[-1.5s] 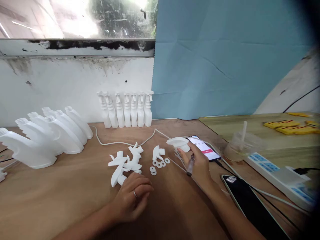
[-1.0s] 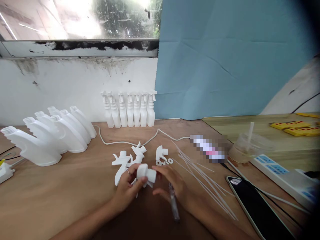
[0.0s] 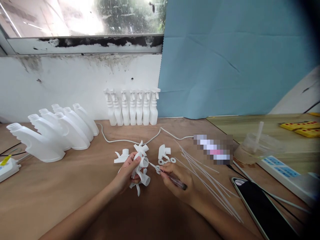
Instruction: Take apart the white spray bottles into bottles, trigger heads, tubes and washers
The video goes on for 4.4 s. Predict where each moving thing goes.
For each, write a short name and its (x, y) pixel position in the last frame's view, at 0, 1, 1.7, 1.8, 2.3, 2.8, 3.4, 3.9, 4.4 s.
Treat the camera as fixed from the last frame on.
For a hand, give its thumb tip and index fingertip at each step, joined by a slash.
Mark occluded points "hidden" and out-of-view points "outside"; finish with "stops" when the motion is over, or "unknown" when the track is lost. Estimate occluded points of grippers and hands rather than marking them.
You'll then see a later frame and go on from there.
screwdriver with translucent handle: (171, 178) (176, 174) (167, 189) (168, 185) (188, 174) (191, 159) (186, 158) (190, 158) (193, 158)
white trigger head: (140, 162) (147, 171) (140, 166) (140, 160) (108, 151) (110, 154) (114, 159) stops
white trigger head: (107, 93) (107, 93) (107, 93) (107, 93) (107, 93) (107, 93) (107, 93) (107, 93) (103, 81)
white plastic bottle: (112, 115) (112, 115) (112, 115) (112, 115) (112, 115) (112, 115) (112, 115) (112, 113) (103, 109)
left hand: (141, 156)/(141, 158) (147, 164)/(147, 165) (141, 157)/(142, 159) (141, 157)/(140, 155) (111, 144)/(111, 145) (113, 148)/(112, 148) (112, 143)/(113, 145) (114, 119)/(108, 114) (103, 117)/(94, 110)
right hand: (163, 175)/(160, 172) (170, 169)/(172, 174) (160, 183)/(148, 175) (162, 179)/(151, 171) (179, 165)/(169, 157) (182, 151)/(177, 154) (176, 153)/(171, 157) (180, 151)/(176, 156) (182, 151)/(177, 155)

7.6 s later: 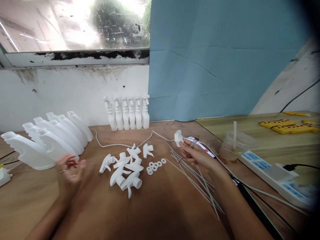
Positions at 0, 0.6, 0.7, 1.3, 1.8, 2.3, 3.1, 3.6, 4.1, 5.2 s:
screwdriver with translucent handle: (193, 145) (162, 178) (157, 187) (156, 172) (153, 177) (160, 178) (155, 188) (168, 175) (171, 172) (173, 171)
white trigger head: (178, 138) (146, 157) (140, 167) (124, 164) (124, 162) (130, 170) (132, 173) (113, 153) (114, 159) (111, 164)
white trigger head: (107, 101) (107, 101) (107, 101) (107, 101) (107, 101) (107, 101) (107, 101) (107, 101) (107, 101) (103, 92)
white plastic bottle: (112, 120) (112, 120) (112, 120) (112, 120) (112, 120) (112, 120) (112, 120) (112, 120) (112, 120) (101, 118)
right hand: (179, 142)/(178, 145) (151, 167)/(148, 162) (145, 176)/(141, 169) (151, 173)/(148, 169) (149, 177)/(143, 173) (153, 174)/(153, 180) (148, 187)/(139, 180) (159, 168)/(150, 164) (162, 163)/(154, 163) (164, 162)/(157, 161)

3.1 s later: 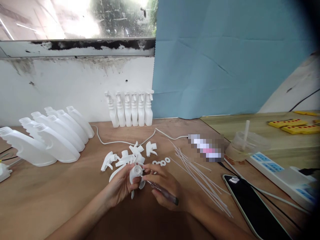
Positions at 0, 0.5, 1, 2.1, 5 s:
screwdriver with translucent handle: (161, 191) (175, 176) (178, 173) (180, 173) (200, 146)
white trigger head: (135, 173) (116, 151) (116, 157) (113, 162) (113, 162)
white trigger head: (109, 95) (109, 95) (109, 95) (106, 86) (185, 135)
white plastic bottle: (114, 117) (114, 117) (114, 117) (102, 114) (25, 163)
left hand: (135, 164)/(140, 167) (120, 153)/(118, 145) (120, 156)/(119, 147) (98, 118)/(94, 115) (49, 180)/(36, 176)
right hand: (154, 189)/(144, 182) (165, 169)/(155, 164) (168, 163)/(160, 163) (170, 162)/(163, 161) (187, 139)/(188, 146)

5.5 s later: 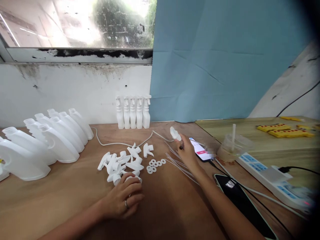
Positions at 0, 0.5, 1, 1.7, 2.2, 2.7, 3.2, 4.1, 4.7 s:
screwdriver with translucent handle: (181, 145) (155, 174) (164, 169) (156, 182) (157, 177) (160, 178) (162, 178) (153, 189) (165, 172)
white trigger head: (175, 134) (138, 166) (130, 162) (128, 166) (126, 166) (130, 170) (132, 174) (128, 166) (124, 164)
left hand: (135, 201)/(148, 200) (130, 170)/(133, 160) (128, 164)/(132, 154) (129, 163)/(127, 162) (130, 167)/(127, 164) (131, 166)/(130, 166) (134, 168)/(133, 168) (130, 164)/(130, 161) (129, 168)/(128, 150)
right hand: (176, 140)/(175, 133) (147, 171)/(141, 162) (162, 169)/(153, 158) (151, 180)/(142, 175) (151, 173)/(144, 173) (154, 173)/(148, 178) (156, 173)/(150, 181) (148, 186)/(136, 181) (160, 166)/(152, 160)

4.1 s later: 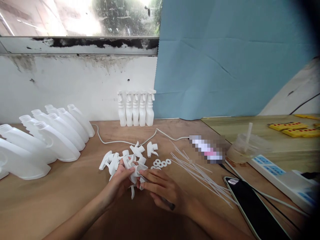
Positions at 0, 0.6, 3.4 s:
screwdriver with translucent handle: (160, 196) (174, 176) (175, 181)
left hand: (134, 166)/(134, 163) (132, 170)/(131, 151) (144, 174)/(152, 168)
right hand: (154, 192)/(142, 186) (167, 169)/(158, 163) (167, 173)/(160, 172)

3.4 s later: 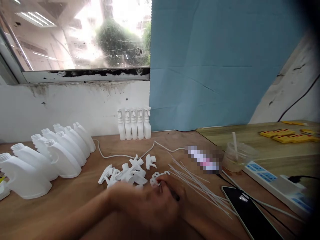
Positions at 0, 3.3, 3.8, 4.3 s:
screwdriver with translucent handle: (171, 190) (196, 155) (196, 155) (185, 157)
white trigger head: (119, 113) (184, 144) (183, 143) (175, 147)
white plastic bottle: (122, 130) (50, 176) (50, 174) (50, 171)
left hand: (143, 186)/(151, 180) (68, 181)/(37, 177) unknown
right hand: (163, 182)/(157, 182) (190, 150)/(192, 156) (185, 151)/(185, 154) (182, 153)/(180, 145)

